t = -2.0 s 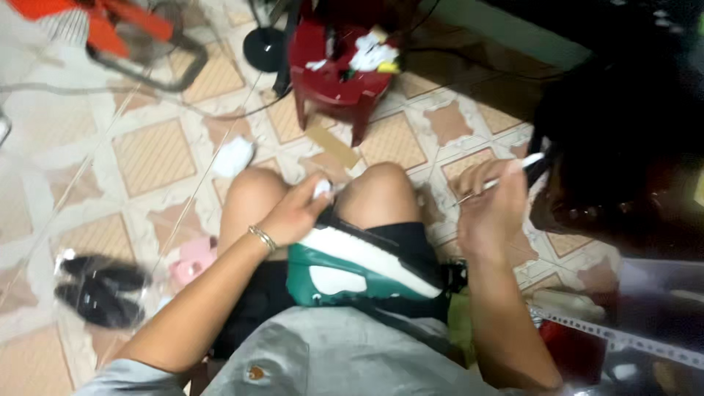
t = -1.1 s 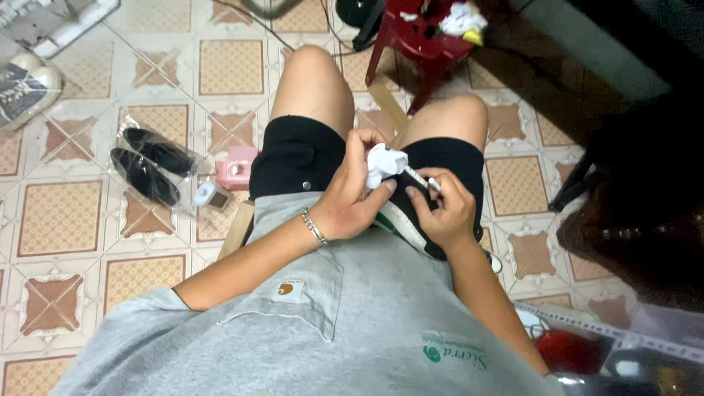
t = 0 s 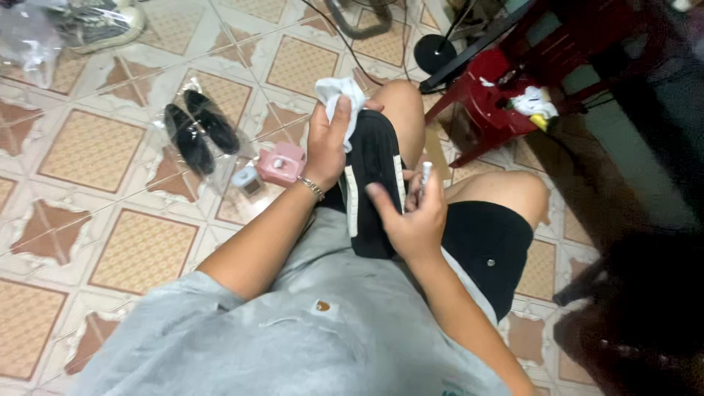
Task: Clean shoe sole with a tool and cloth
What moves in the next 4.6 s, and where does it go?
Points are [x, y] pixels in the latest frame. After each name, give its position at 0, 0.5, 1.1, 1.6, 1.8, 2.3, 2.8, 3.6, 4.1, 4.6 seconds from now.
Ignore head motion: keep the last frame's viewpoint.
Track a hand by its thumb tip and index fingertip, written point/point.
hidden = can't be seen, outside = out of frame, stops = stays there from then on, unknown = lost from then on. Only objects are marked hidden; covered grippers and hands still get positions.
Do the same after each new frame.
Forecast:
green and white sneaker with black sole: [374, 181] [369, 195] [371, 165] [376, 165] [375, 165] [374, 165] [373, 164] [378, 166] stops
white cleaning cloth: [340, 101] [366, 115] [452, 174] [395, 182] [398, 182] [391, 173] stops
thin white tool with black stripes: [426, 176] [423, 106] [503, 190] [449, 180] [465, 187] [437, 186] [429, 184] [437, 176] [439, 176] [435, 180]
left hand: [350, 91]/[358, 99] [380, 131]/[372, 114] [365, 134]/[369, 105] [393, 176]/[386, 117] [389, 160]/[384, 116] [387, 165]/[386, 112] [389, 165]/[386, 113] [390, 168]/[393, 116] stops
right hand: [370, 185]/[408, 186] [365, 113]/[407, 129] [472, 168]/[495, 194] [408, 169]/[433, 188] [427, 176]/[444, 175] [425, 176]/[429, 178] [415, 175]/[424, 180] [410, 166]/[423, 173] stops

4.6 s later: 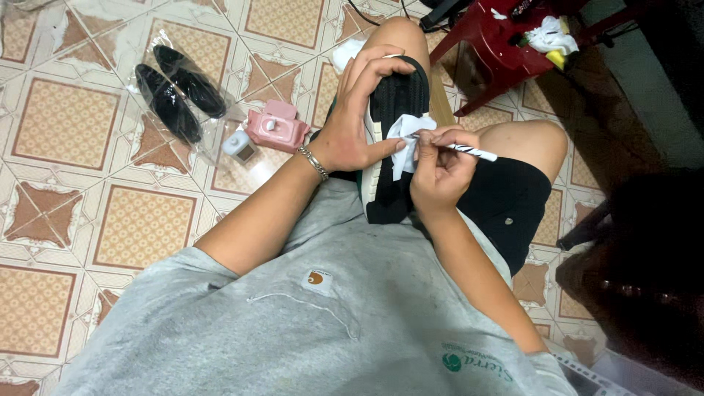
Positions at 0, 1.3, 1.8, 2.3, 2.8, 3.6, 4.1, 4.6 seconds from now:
white cleaning cloth: [409, 140] [399, 121] [399, 110] [403, 131] [404, 109] [405, 114] [406, 106] [400, 102]
thin white tool with black stripes: [455, 147] [450, 128] [452, 116] [451, 153] [453, 121] [456, 132] [453, 125] [445, 134]
left hand: [410, 141]/[411, 71] [395, 132]/[400, 65] [395, 132]/[402, 66] [396, 131]/[405, 70] [396, 126]/[404, 70] [396, 121]/[408, 74] [398, 118]/[405, 73] [391, 110]/[403, 71]
right hand: [427, 136]/[440, 145] [417, 108]/[428, 118] [420, 94]/[431, 106] [421, 131]/[429, 142] [423, 99]/[431, 111] [422, 104]/[433, 116] [420, 102]/[427, 113] [414, 104]/[421, 117]

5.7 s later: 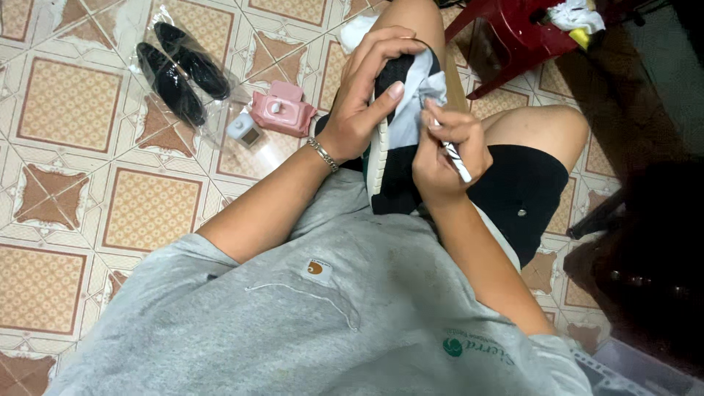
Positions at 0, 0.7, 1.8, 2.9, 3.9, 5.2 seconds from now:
white cleaning cloth: [416, 97] [417, 91] [417, 80] stops
thin white tool with black stripes: [448, 146] [443, 142] [446, 140] [445, 141] [445, 115] [454, 119]
left hand: [400, 83]/[420, 49] [429, 46]/[423, 52] [405, 44]/[404, 46] [419, 83]/[417, 80] [412, 88]/[426, 38] [414, 88]/[428, 31]
right hand: [424, 111]/[433, 131] [419, 108]/[428, 128] [423, 105]/[430, 128] [425, 107]/[434, 128] [426, 89]/[432, 107] [428, 91]/[438, 108]

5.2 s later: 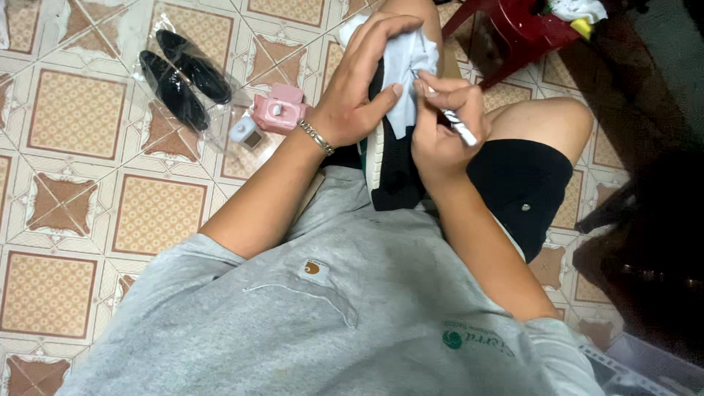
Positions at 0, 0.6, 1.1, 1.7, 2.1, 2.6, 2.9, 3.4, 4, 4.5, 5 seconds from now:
green and white sneaker with black sole: [397, 123] [393, 124] [395, 123] [396, 120] [396, 122] [399, 120] [398, 118] [386, 113] [397, 117] [397, 114] [391, 99]
white cleaning cloth: [406, 73] [406, 76] [408, 74] [411, 75] [412, 74] [411, 74] [425, 73] [416, 83] [478, 80] [479, 122] [428, 176]
thin white tool with black stripes: [449, 113] [455, 122] [455, 125] [468, 114] [463, 117] [485, 120] [518, 130] [450, 128] [503, 129] [537, 168] [498, 203]
left hand: [406, 84]/[417, 25] [403, 85]/[415, 26] [405, 86]/[416, 25] [396, 98]/[420, 25] [402, 95]/[421, 24] [404, 97]/[413, 20] [399, 111]/[429, 100] [390, 150]/[404, 149] [392, 112]/[372, 80] [391, 125]/[386, 94] [425, 190]/[405, 175]
right hand: [421, 86]/[432, 103] [426, 99]/[441, 115] [426, 102]/[442, 116] [440, 96]/[459, 109] [433, 97]/[453, 109] [463, 101]/[481, 116] [505, 108]/[514, 123] [447, 94]/[461, 63] [498, 86]/[493, 91] [514, 111]/[507, 90] [457, 180]/[455, 177]

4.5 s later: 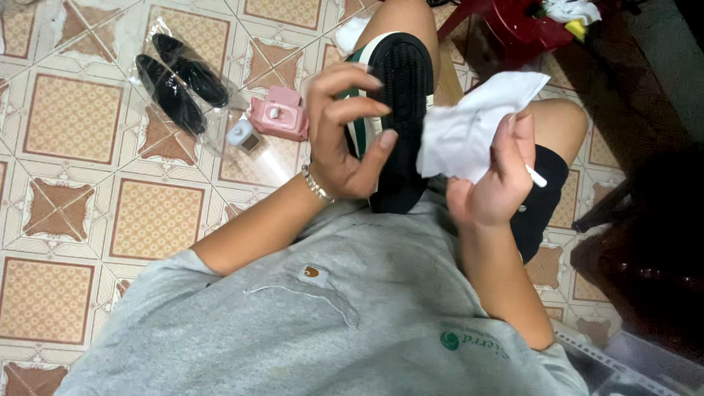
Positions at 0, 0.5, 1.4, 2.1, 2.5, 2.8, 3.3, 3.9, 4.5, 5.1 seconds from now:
green and white sneaker with black sole: [394, 121] [388, 105] [394, 129] stops
white cleaning cloth: [475, 128] [424, 182] [402, 80] [406, 72] [408, 74] [407, 73] [406, 64] [408, 73] stops
thin white tool with black stripes: [532, 174] [494, 209] [469, 102] [448, 107] [444, 110] [441, 117] [438, 114] [430, 131] [425, 135] [417, 133]
left hand: [387, 132]/[382, 101] [421, 196]/[402, 180] [379, 60]/[397, 43] [393, 87]/[394, 51] [394, 87]/[392, 51] [393, 85]/[392, 50] [393, 86]/[393, 49] [385, 74]/[394, 49] stops
right hand: [510, 118]/[502, 96] [454, 185]/[452, 182] [437, 62]/[439, 55] [434, 89]/[446, 104] [429, 88]/[449, 104] [427, 94]/[446, 108] [417, 88]/[431, 98] [412, 103]/[422, 118] [405, 109]/[403, 132] [399, 110]/[388, 133]

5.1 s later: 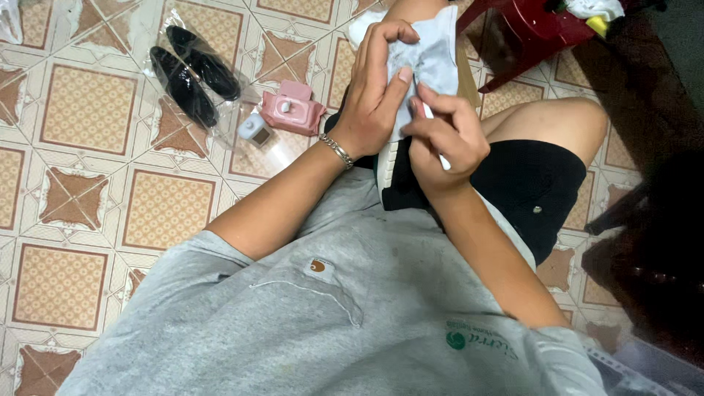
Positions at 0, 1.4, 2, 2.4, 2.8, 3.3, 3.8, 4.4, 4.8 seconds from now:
right hand: [416, 105]/[403, 128] [411, 103]/[400, 129] [415, 109]/[406, 136] [416, 112]/[405, 139] [415, 109]/[405, 136] [418, 104]/[407, 131] [418, 107]/[405, 133] [418, 91]/[406, 116] [417, 102]/[407, 129]

